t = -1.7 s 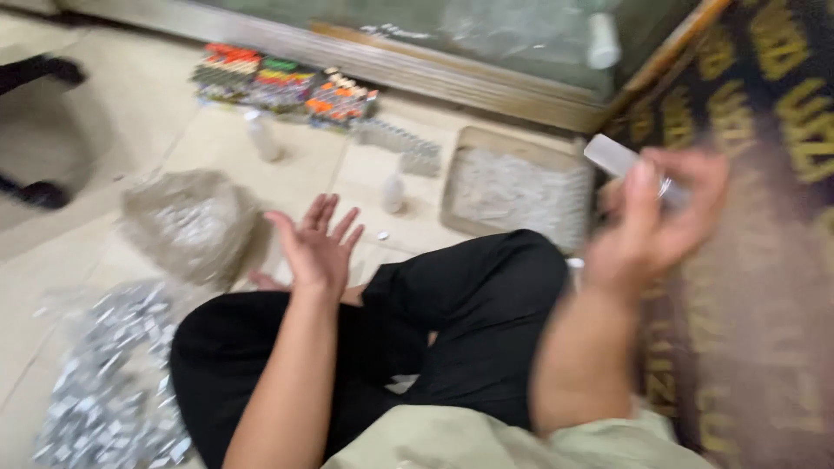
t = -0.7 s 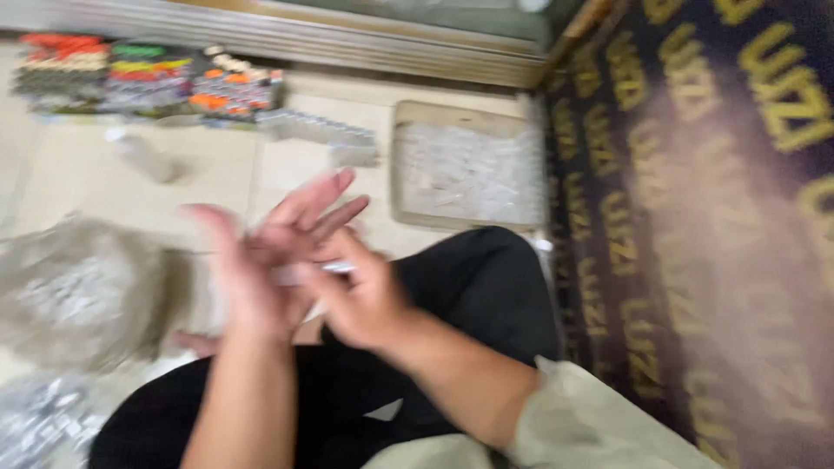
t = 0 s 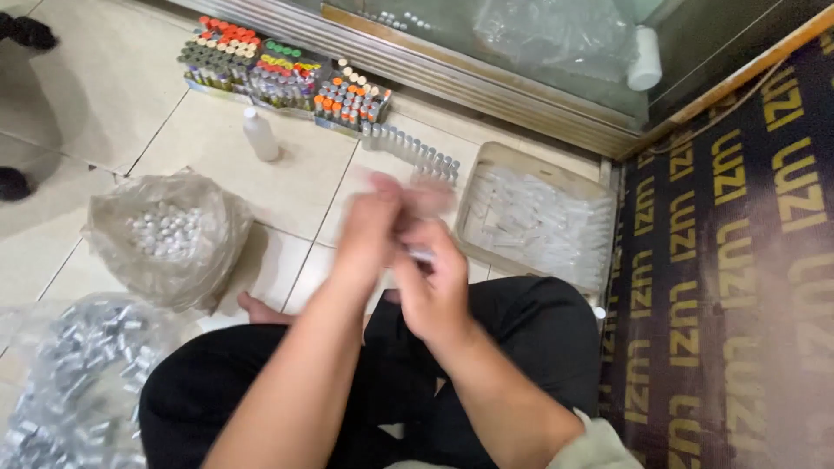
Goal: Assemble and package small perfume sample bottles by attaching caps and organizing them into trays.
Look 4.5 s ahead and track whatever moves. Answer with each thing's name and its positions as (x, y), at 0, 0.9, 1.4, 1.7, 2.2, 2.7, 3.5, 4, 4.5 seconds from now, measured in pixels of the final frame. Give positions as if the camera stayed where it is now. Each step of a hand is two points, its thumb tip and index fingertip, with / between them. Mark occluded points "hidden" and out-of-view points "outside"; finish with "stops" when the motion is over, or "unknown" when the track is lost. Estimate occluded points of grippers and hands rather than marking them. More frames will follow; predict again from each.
small frosted vial with silver cap: (420, 257) (429, 283) (457, 172) (417, 140) (409, 151) (406, 165) (387, 197) (411, 220) (410, 231)
left hand: (306, 170)/(371, 167) (296, 164)/(333, 188) (296, 166)/(321, 189) (313, 167)/(322, 188) (314, 165)/(324, 184) (322, 174)/(329, 191) (379, 193)/(388, 206) (401, 215)/(415, 233) (406, 219)/(425, 234)
right hand: (489, 231)/(501, 228) (424, 282)/(425, 275) (453, 183)/(453, 173) (422, 143)/(421, 133) (411, 153)/(409, 145) (411, 164)/(409, 158) (386, 184)/(394, 182) (433, 215)/(403, 188) (421, 213)/(409, 217)

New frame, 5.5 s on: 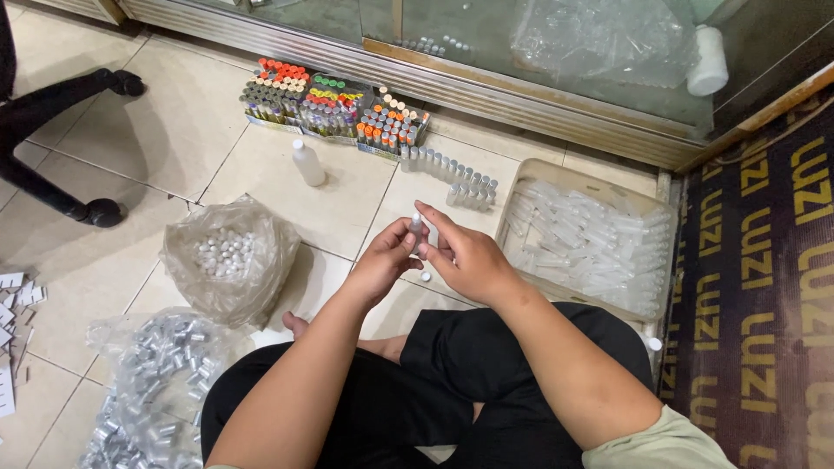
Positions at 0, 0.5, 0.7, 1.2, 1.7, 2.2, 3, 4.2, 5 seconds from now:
left hand: (414, 232)/(427, 230) (412, 236)/(424, 233) (412, 237)/(422, 232) (428, 252)/(416, 237) (428, 255)/(431, 239) (436, 255)/(441, 245) (418, 243)/(435, 241) (417, 248)/(420, 237) (422, 252)/(427, 242)
right hand: (425, 250)/(418, 209) (424, 249)/(416, 215) (424, 246)/(415, 214) (417, 240)/(414, 223) (421, 240)/(418, 224) (422, 236)/(420, 221) (424, 234)/(421, 221) (417, 233)/(415, 223) (418, 230)/(415, 224)

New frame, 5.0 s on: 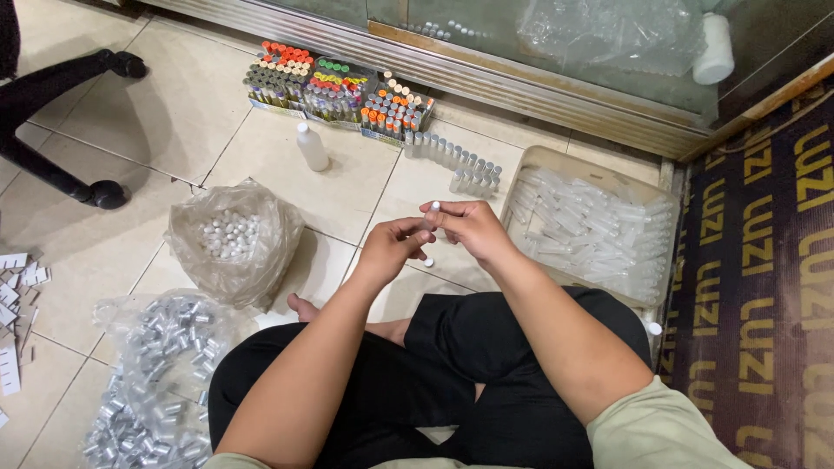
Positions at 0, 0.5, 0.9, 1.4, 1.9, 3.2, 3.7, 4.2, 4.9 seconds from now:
small frosted vial with silver cap: (430, 219) (409, 207) (435, 216) (424, 224) (426, 224) (426, 230) (419, 224) (422, 226) (424, 229)
left hand: (428, 234)/(434, 224) (414, 220)/(413, 216) (428, 234)/(425, 224) (425, 233)/(425, 221) (427, 228)/(433, 229) (432, 235)/(433, 223) (426, 228)/(428, 222) (427, 230)/(428, 224) (431, 237)/(429, 224)
right hand: (425, 211)/(422, 205) (451, 191)/(443, 192) (450, 200)/(450, 189) (440, 218)/(436, 205) (440, 217)/(434, 208) (439, 205)/(453, 234) (437, 211)/(438, 212) (439, 216)/(438, 215) (434, 224)/(437, 225)

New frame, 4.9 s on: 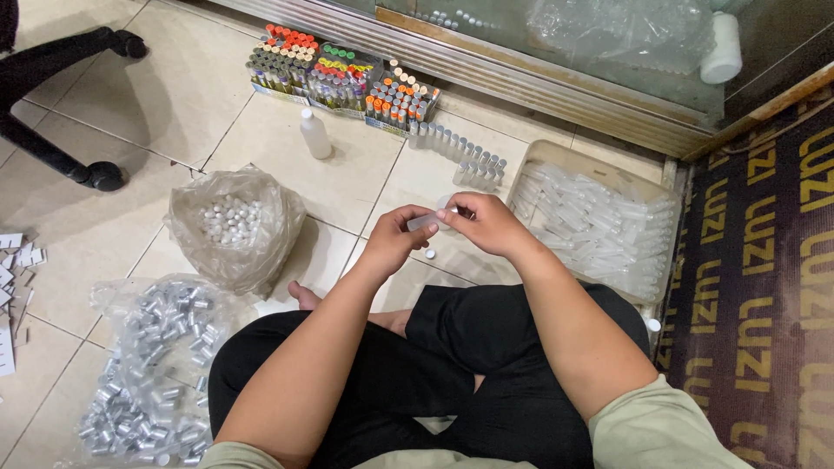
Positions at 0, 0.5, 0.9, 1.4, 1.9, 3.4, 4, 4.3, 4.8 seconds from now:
small frosted vial with silver cap: (430, 220) (431, 221) (430, 220) (431, 221) (495, 178) (450, 174) stops
left hand: (436, 228)/(434, 216) (434, 230)/(433, 216) (434, 227)/(433, 217) (437, 233)/(430, 216) (415, 226)/(405, 213) (408, 247)/(396, 243) stops
right hand: (441, 215)/(443, 217) (442, 215)/(442, 222) (442, 218)/(443, 217) (441, 223)/(442, 215) (495, 180)/(501, 168) (453, 172)/(451, 164) (456, 169)/(448, 165) (456, 169)/(448, 161) (491, 146)/(484, 135)

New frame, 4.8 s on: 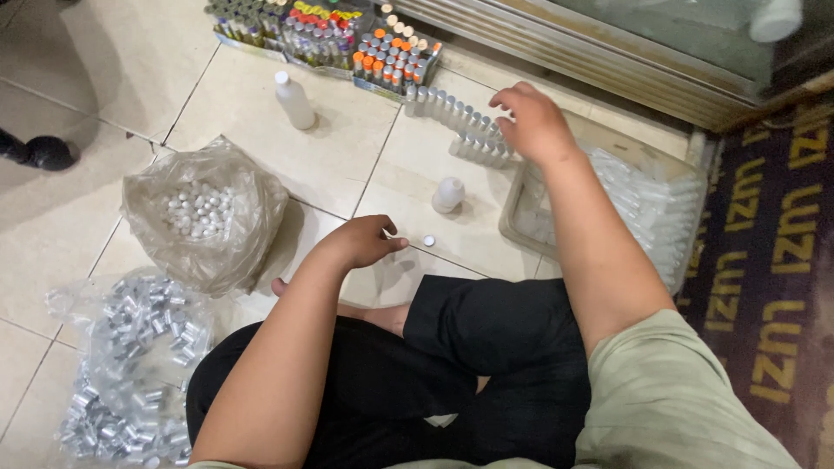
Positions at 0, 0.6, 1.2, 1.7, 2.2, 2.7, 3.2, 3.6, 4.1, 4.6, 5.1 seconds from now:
small uncapped frosted vial: hidden hidden hidden (559, 166) (442, 224) (390, 198) (391, 199) (400, 206) stops
left hand: (405, 242)/(392, 235) (405, 248)/(394, 240) (412, 260)/(400, 252) (411, 252)/(399, 243) (453, 243)/(450, 240) (402, 205)/(408, 203) (406, 198)/(408, 211) (416, 204)/(419, 209) (424, 202)/(421, 215) stops
right hand: (503, 121)/(495, 108) (576, 213)/(574, 202) (526, 197)/(524, 189) (555, 174)/(560, 161) (459, 220)/(450, 200) (434, 217)/(453, 163) (432, 218)/(440, 184) (440, 215)/(449, 171) (436, 214)/(434, 165) (443, 206)/(433, 161) (449, 200)/(435, 160)

